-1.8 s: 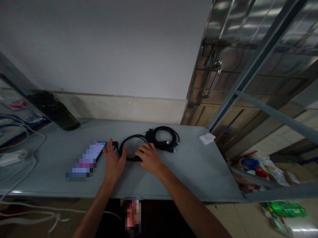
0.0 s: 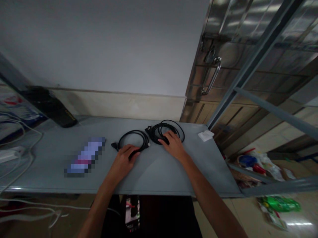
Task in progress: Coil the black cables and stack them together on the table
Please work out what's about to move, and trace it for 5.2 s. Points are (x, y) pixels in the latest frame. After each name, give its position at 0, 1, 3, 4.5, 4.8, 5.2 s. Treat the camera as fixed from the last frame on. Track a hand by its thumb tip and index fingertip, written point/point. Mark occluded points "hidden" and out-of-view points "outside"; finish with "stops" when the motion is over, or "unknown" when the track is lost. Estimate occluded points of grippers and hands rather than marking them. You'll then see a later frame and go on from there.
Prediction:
black cable: (166, 132) (191, 119) (185, 179) (131, 139) (131, 142) (132, 143)
left hand: (139, 152)/(140, 149) (140, 152)/(140, 149) (85, 189)/(95, 186) (120, 141)/(113, 136) (119, 144)/(114, 137) (114, 147)/(119, 140)
right hand: (159, 140)/(161, 137) (201, 124)/(197, 132) (302, 224)/(259, 214) (122, 162)/(126, 148) (122, 158)/(124, 153) (126, 155)/(127, 156)

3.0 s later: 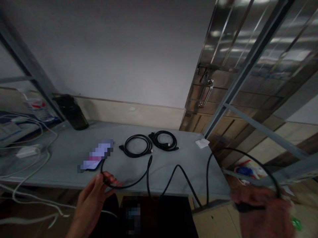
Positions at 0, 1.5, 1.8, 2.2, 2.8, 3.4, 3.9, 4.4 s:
black cable: (184, 175) (136, 143) (136, 145) (137, 147) (137, 144) stops
left hand: (106, 175)/(110, 178) (129, 143)/(121, 139) (127, 146)/(123, 140) (122, 148)/(127, 142) (127, 145)/(127, 143) (127, 144)/(128, 144) unknown
right hand: (262, 196)/(238, 195) (128, 161)/(133, 150) (130, 157)/(132, 154) (132, 156)/(134, 156) (131, 159)/(134, 159) (157, 145)/(161, 140) (162, 152)/(167, 147) (164, 150)/(168, 145)

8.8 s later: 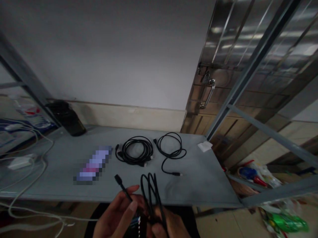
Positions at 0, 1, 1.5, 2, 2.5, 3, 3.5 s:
black cable: hidden hidden hidden (134, 198) (135, 152) stops

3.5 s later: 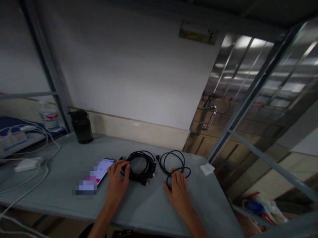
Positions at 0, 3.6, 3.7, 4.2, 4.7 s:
black cable: (174, 166) (161, 197) (164, 193) (159, 162) (157, 167)
left hand: (129, 166)/(129, 163) (138, 186)/(139, 181) (137, 180)/(136, 174) (142, 169)/(139, 160) (148, 166)/(141, 158)
right hand: (165, 181)/(170, 171) (152, 216)/(150, 207) (155, 212)/(153, 202) (147, 173)/(149, 171) (144, 182)/(147, 171)

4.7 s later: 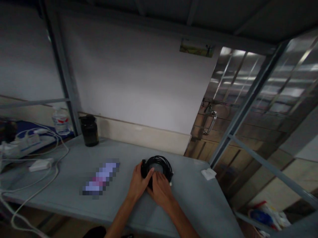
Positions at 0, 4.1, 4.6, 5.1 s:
left hand: (150, 169)/(144, 161) (150, 153)/(144, 160) (145, 155)/(143, 162) (146, 156)/(143, 162)

